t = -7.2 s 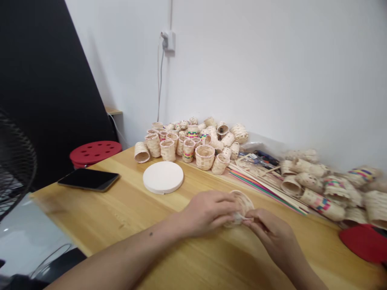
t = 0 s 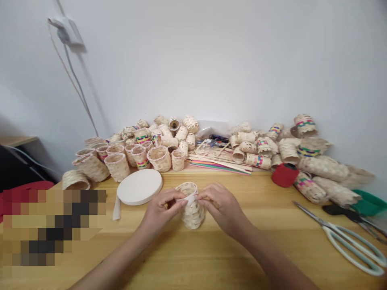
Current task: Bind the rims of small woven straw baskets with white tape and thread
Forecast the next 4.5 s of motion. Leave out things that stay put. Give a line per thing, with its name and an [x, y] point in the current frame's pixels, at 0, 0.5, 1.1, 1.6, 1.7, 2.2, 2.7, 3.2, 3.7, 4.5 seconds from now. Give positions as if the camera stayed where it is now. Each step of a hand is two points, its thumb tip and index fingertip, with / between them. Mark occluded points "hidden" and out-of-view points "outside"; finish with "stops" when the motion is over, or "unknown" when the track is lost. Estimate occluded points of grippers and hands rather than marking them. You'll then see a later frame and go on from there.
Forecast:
small woven straw basket with white-taped rim: [191, 207] [190, 205] [187, 200] [181, 193] [180, 192] [179, 191] [181, 190] [182, 190] [184, 193] [202, 217]
needle with thin red thread: hidden hidden hidden hidden hidden hidden hidden hidden [199, 193] [219, 201]
left hand: [186, 200]/[187, 202] [186, 201]/[188, 204] [185, 202]/[189, 204] [182, 204]/[188, 202] [183, 205]/[189, 203] [183, 203]/[188, 201] [182, 203]/[188, 200] [183, 203]/[189, 201] [188, 206]/[194, 206] [201, 231]/[205, 238]
right hand: [200, 199]/[197, 203] [199, 201]/[195, 202] [200, 201]/[195, 203] [198, 203]/[195, 208] [198, 204]/[195, 210] [197, 205]/[194, 202] [197, 204]/[195, 191] [198, 205]/[193, 185] [200, 199]/[195, 192] [223, 175]/[221, 181]

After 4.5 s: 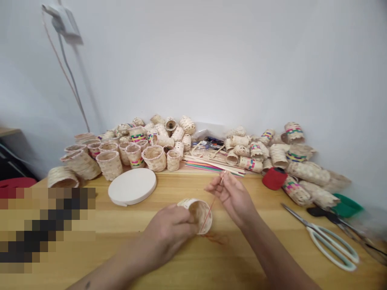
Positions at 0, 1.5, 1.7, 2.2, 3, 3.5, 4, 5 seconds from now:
small woven straw basket with white-taped rim: [196, 217] [187, 233] [185, 217] [187, 216] [181, 212] [181, 200] [183, 203] [182, 225]
needle with thin red thread: [213, 201] [216, 192] [206, 190] [197, 204] [193, 206] [201, 189] [200, 199] [198, 218]
left hand: [195, 231]/[198, 238] [184, 213]/[183, 221] [182, 205]/[186, 208] [179, 203]/[182, 180] [182, 214]/[188, 186] [178, 206]/[185, 187] [179, 209]/[187, 190] [185, 224]/[189, 191]
right hand: [218, 176]/[216, 183] [225, 180]/[225, 185] [209, 188]/[207, 181] [194, 208]/[194, 215] [192, 209]/[190, 211] [208, 194]/[201, 191] [204, 199]/[197, 205] [199, 213]/[199, 223]

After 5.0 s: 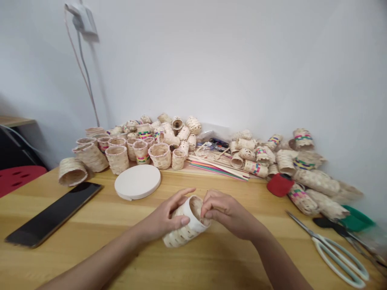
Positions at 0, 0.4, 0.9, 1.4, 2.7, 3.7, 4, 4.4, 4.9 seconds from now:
small woven straw basket with white-taped rim: [186, 223] [189, 224] [188, 230] [191, 199] stops
left hand: [189, 222]/[194, 190] [189, 219]/[191, 186] [189, 233]/[200, 225] [185, 212]/[189, 218] [187, 215]/[193, 217] [190, 214]/[193, 217] [190, 214]/[194, 217] [191, 213]/[193, 217] [189, 210]/[192, 214]
right hand: [204, 212]/[203, 222] [202, 212]/[201, 220] [200, 217]/[198, 227] [204, 209]/[198, 214] [204, 205]/[197, 216] [199, 209]/[200, 216] [198, 209]/[201, 216] [197, 209]/[200, 218] [201, 205]/[195, 209]

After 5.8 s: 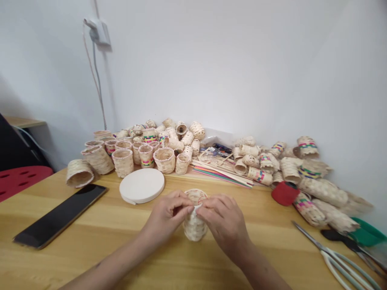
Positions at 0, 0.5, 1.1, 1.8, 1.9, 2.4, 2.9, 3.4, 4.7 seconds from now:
small woven straw basket with white-taped rim: [195, 216] [184, 197] [160, 177] [188, 193] [185, 191] [181, 186] [185, 190] [198, 204] [193, 220]
needle with thin red thread: [198, 205] [196, 203] [199, 203] [202, 202] [203, 205] [205, 213] [215, 202] [211, 201] [202, 202]
left hand: [193, 206]/[197, 212] [186, 200]/[187, 206] [166, 178]/[166, 183] [187, 207]/[192, 207] [185, 204]/[188, 205] [182, 197]/[183, 201] [186, 206]/[190, 206] [196, 223]/[198, 195] [191, 202]/[193, 207]
right hand: [202, 213]/[196, 213] [191, 251]/[178, 258] [286, 180]/[284, 179] [197, 211]/[198, 216] [196, 217]/[197, 227] [206, 217]/[209, 227] [217, 194]/[213, 191] [211, 200]/[217, 215] [206, 204]/[200, 206]

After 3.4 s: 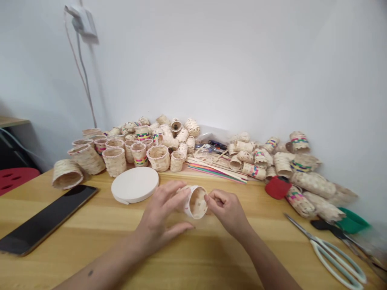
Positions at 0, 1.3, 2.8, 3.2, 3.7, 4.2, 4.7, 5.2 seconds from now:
small woven straw basket with white-taped rim: [192, 201] [186, 217] [185, 211] [183, 209] [185, 221] [184, 210] [183, 210] [179, 195]
needle with thin red thread: [206, 198] [196, 199] [195, 202] [194, 201] [192, 206] [196, 202] [193, 203] [193, 206]
left hand: [190, 220]/[191, 193] [184, 199]/[187, 204] [185, 205]/[188, 207] [185, 203]/[185, 206] [188, 209]/[184, 211] [186, 203]/[183, 209] [185, 204]/[184, 210] [180, 205]/[187, 207]
right hand: [206, 197]/[212, 211] [200, 201]/[195, 203] [200, 204]/[193, 203] [199, 202]/[194, 204] [195, 206]/[192, 209] [201, 203]/[194, 202] [198, 205]/[192, 203] [196, 207]/[191, 210]

